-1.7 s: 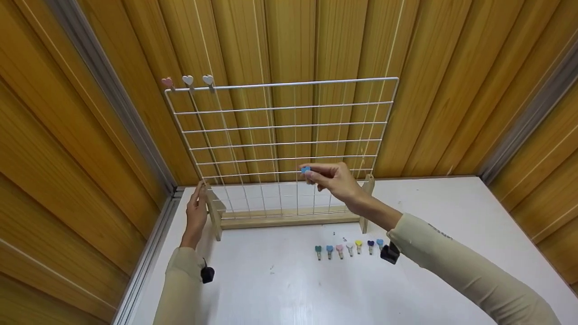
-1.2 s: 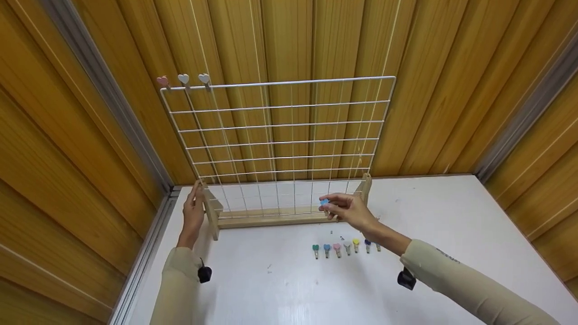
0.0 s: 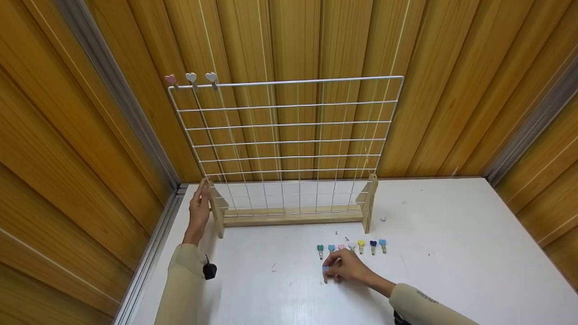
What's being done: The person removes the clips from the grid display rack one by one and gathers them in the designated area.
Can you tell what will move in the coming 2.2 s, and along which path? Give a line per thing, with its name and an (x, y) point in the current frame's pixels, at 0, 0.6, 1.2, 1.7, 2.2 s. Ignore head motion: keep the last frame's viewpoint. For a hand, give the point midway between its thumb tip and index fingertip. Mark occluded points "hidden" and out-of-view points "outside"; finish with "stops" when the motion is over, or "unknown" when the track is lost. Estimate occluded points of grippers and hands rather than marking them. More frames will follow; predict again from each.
right hand: (328, 273) (326, 272) (333, 250) (322, 205) (306, 163)

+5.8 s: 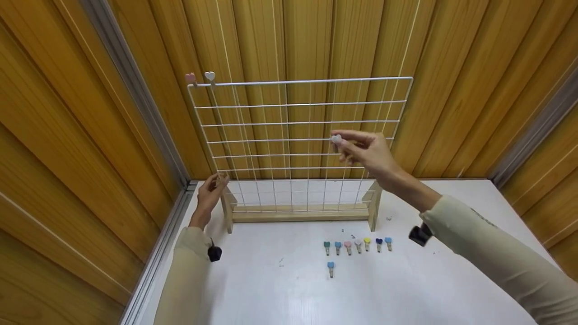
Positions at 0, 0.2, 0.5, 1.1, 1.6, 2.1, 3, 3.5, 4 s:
white heart clip: (336, 141) (357, 168) (363, 206) (371, 242) (374, 262) (371, 269) (357, 268) stops
right hand: (338, 140) (359, 168) (367, 206) (373, 242) (378, 263) (374, 271) (360, 268) (362, 265) (343, 227)

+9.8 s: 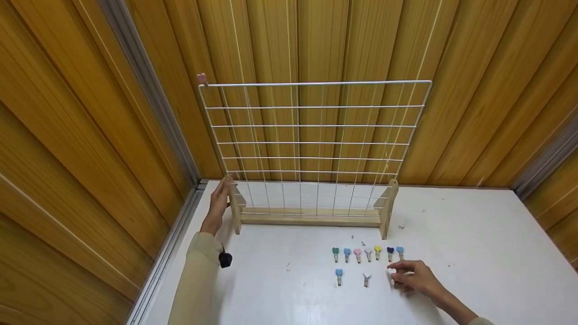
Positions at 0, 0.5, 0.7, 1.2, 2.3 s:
right hand: (395, 275) (393, 278) (392, 278) (396, 246) (305, 162)

